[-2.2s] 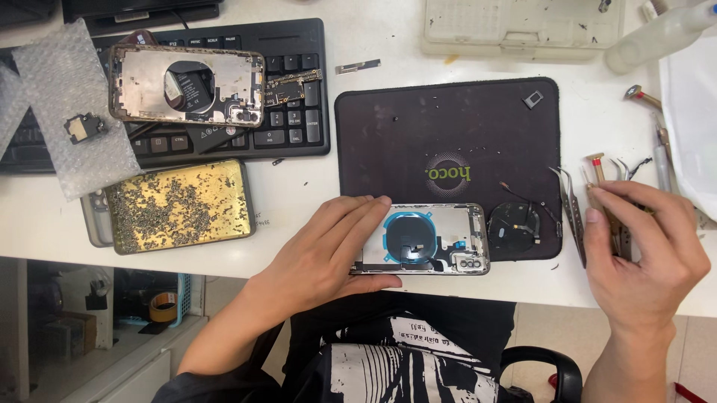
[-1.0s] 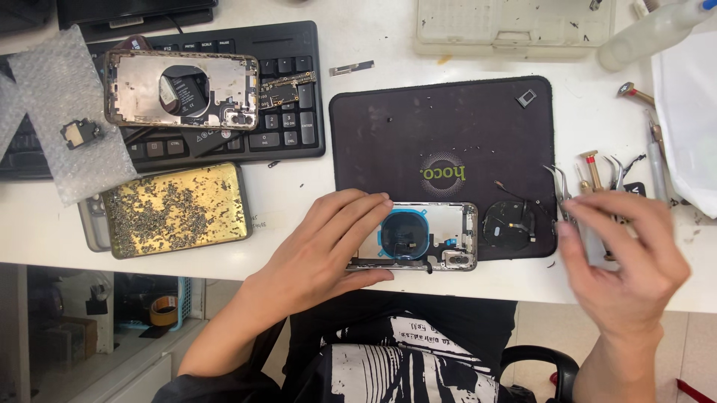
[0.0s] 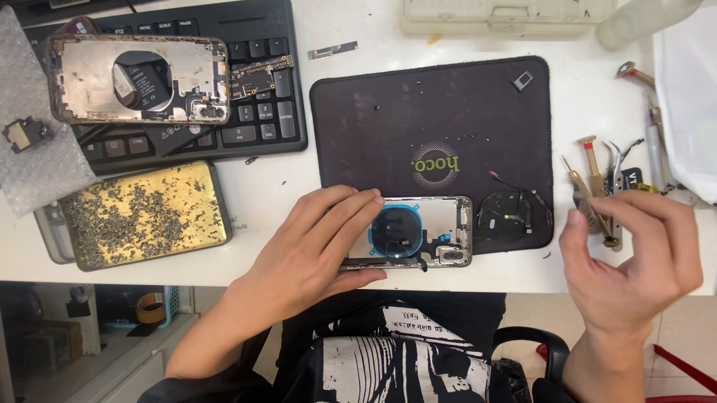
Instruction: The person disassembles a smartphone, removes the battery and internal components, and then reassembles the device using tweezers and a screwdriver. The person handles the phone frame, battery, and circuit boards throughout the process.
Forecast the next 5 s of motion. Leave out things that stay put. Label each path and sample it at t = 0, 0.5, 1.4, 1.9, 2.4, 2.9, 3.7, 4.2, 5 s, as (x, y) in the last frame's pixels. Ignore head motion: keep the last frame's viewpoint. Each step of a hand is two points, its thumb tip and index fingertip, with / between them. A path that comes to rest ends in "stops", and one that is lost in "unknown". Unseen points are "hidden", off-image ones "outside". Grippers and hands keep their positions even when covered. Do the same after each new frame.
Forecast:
curved metal tweezers: (587, 207) (499, 248) (486, 258) (484, 258) (481, 265) (476, 264) (467, 264) stops
right hand: (575, 214)/(596, 206) (497, 258)/(504, 236) (492, 273)/(490, 247) (495, 272)/(484, 250) (489, 273)/(478, 252) (483, 270)/(471, 249) (475, 267)/(463, 246) (476, 261)/(463, 242) (470, 262)/(461, 242)

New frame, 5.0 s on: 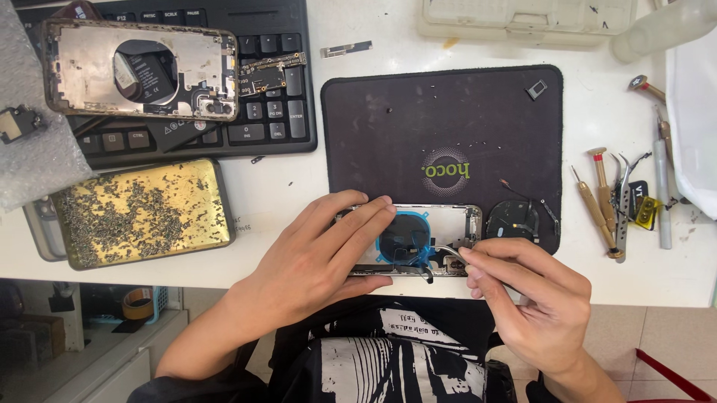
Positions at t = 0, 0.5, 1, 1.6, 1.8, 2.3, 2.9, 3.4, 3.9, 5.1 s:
curved metal tweezers: (474, 266) (469, 262) (495, 244) (609, 260) (613, 281) (481, 245) (472, 239) (471, 253) (423, 298) (418, 293)
irregular blue film strip: hidden hidden (445, 233) (504, 201) stops
right hand: (476, 266)/(468, 247) (473, 265)/(467, 245) (494, 244)/(493, 227) (597, 259)/(607, 231) (582, 270)/(592, 244) (470, 250)/(466, 223) (465, 246)/(459, 221) (467, 252)/(466, 229) (418, 303)/(417, 277) (418, 298)/(409, 272)

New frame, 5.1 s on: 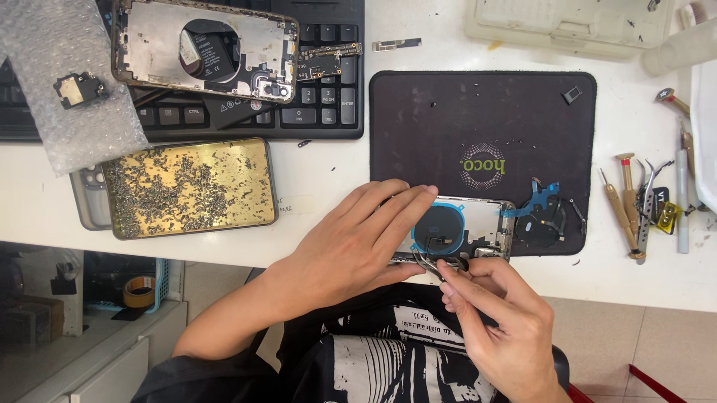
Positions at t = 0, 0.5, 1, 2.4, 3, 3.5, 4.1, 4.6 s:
left hand: (419, 278)/(427, 190) (421, 280)/(428, 190) (421, 280)/(428, 190) (423, 279)/(427, 189) (421, 279)/(427, 189) (421, 279)/(428, 189) (397, 253)/(429, 221) (397, 248)/(417, 221)
right hand: (450, 287)/(443, 261) (451, 286)/(444, 260) (450, 284)/(444, 258) (439, 282)/(442, 257) (440, 281)/(440, 256) (434, 279)/(440, 259) (446, 273)/(449, 259) (432, 284)/(439, 265)

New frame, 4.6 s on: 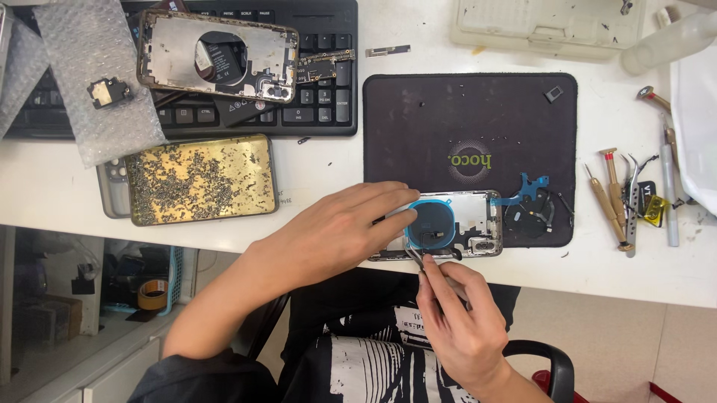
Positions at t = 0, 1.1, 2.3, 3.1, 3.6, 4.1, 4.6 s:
silver phone back housing with dark round center: (435, 225) (430, 227) (436, 219) (436, 211) (429, 210) (425, 203) (425, 203)
curved metal tweezers: (434, 276) (433, 280) (476, 298) (510, 203) (513, 206) (515, 208) (603, 219)
round blue film: (430, 224) (430, 224) (432, 220) (437, 212) (444, 203) (450, 172) (449, 339)
left hand: (389, 238)/(406, 212) (390, 235)/(403, 210) (406, 220)/(392, 211) (419, 209)/(413, 207) (412, 202)/(416, 195) (411, 184)/(411, 172) (402, 328)/(392, 325)
right hand: (424, 275)/(429, 255) (426, 277)/(429, 255) (463, 282)/(470, 265) (514, 208)/(513, 194) (512, 208)/(511, 193) (512, 209)/(512, 194) (570, 215)/(592, 182)

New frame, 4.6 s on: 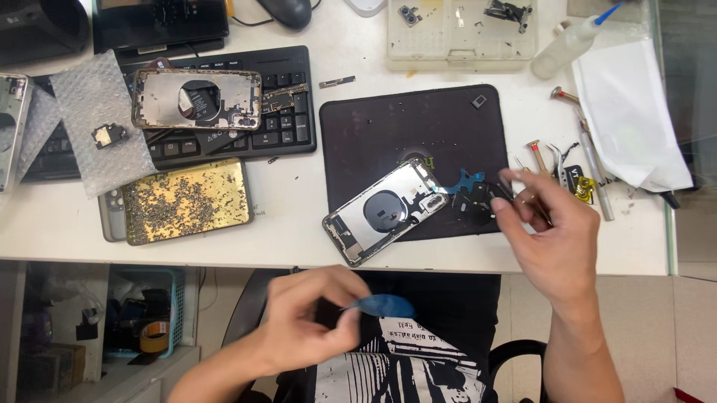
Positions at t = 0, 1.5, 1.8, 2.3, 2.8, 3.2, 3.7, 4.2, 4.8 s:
curved metal tweezers: (527, 200) (357, 327) (413, 299) (545, 218) (547, 200) (543, 211) hidden hidden hidden
irregular blue film strip: (463, 182) (339, 261) (113, 228) (86, 202) stops
round blue film: (384, 306) (325, 275) (109, 228) (86, 202) stops
left hand: (356, 309)/(346, 306) (328, 286)/(334, 268) (104, 253)/(114, 246) (161, 216)/(119, 198) (376, 253)/(380, 175) (379, 243)/(395, 164) (436, 188)/(460, 173) (461, 179)/(461, 173) (490, 201)/(494, 190)
right hand: (500, 201)/(511, 170) (341, 297)/(328, 278) (393, 269)/(394, 243) (518, 211)/(538, 183) (533, 199)/(541, 176) (526, 204)/(538, 182) (499, 196)/(503, 178) (499, 212)/(510, 196) (504, 214)/(513, 200)

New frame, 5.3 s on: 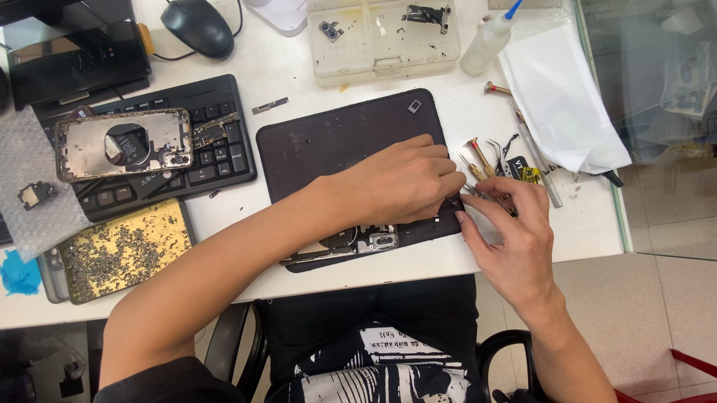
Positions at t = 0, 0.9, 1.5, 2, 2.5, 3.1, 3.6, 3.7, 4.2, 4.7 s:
black wireless charging coil with flex cable: (428, 208) (420, 196) (418, 198) (422, 204) (409, 198) (344, 188) (328, 220) (328, 219) (326, 214) (330, 222)
left hand: (437, 201)/(436, 191) (432, 198)/(436, 184) (408, 206)/(404, 183) (414, 193)/(416, 187) (407, 181)/(409, 174) (332, 171)/(333, 161) (318, 204)/(320, 196) (318, 203)/(319, 194) (316, 199)/(317, 189) (318, 212)/(322, 203)
right hand: (460, 217)/(464, 197) (441, 199)/(445, 182) (450, 187)/(450, 179) (455, 187)/(455, 176) (458, 178)/(460, 169) (397, 157)/(394, 144) (358, 194)/(356, 183) (359, 194)/(356, 183) (355, 195)/(350, 183) (358, 200)/(353, 189)

